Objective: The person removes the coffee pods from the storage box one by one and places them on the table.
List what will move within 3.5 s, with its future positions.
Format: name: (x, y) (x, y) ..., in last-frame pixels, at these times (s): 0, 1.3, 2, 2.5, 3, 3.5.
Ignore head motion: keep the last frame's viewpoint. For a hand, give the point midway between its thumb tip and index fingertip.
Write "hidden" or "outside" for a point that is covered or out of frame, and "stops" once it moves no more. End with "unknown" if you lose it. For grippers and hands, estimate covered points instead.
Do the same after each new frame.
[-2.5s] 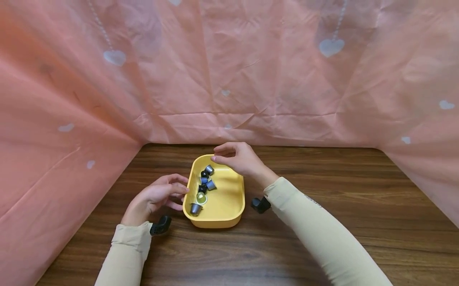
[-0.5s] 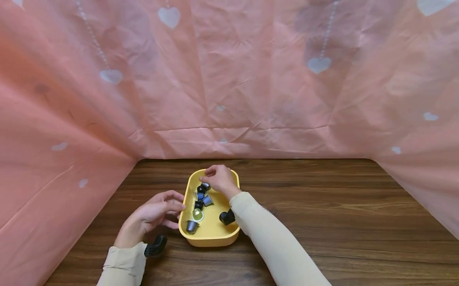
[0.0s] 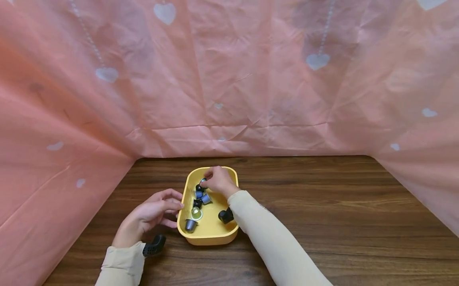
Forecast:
blue-gray coffee pod: (204, 184) (204, 184) (203, 178) (203, 169) (218, 159) (242, 162)
right hand: (206, 180) (208, 184) (208, 178) (208, 169) (223, 159) (247, 160)

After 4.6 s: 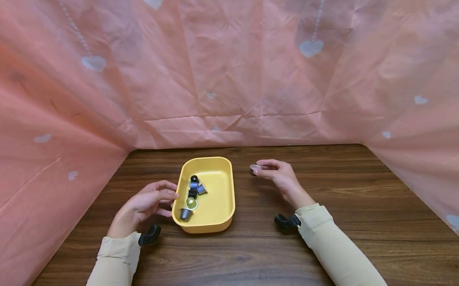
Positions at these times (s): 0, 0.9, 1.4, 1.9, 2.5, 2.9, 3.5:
blue-gray coffee pod: (255, 169) (261, 172) (263, 177) stops
right hand: (260, 167) (267, 169) (267, 175) (267, 175) (267, 175) (272, 166) (279, 154)

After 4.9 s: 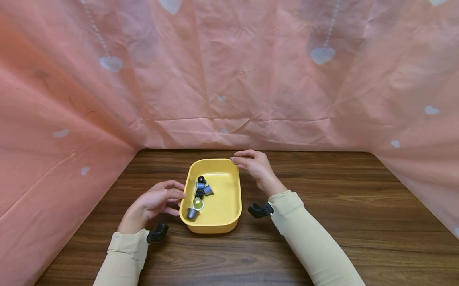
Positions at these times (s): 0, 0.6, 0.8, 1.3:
right hand: (237, 157) (221, 156) (218, 156) (212, 156)

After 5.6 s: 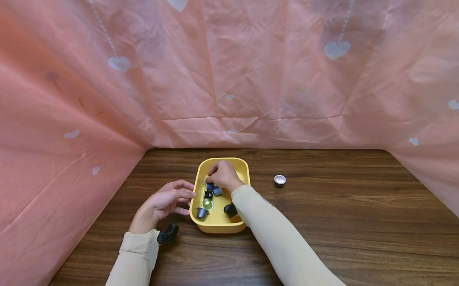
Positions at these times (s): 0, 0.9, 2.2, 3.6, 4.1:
black coffee pod: (212, 181) (213, 178) (212, 176) (209, 154) (238, 152)
right hand: (211, 179) (216, 174) (215, 178) (212, 156) (242, 153)

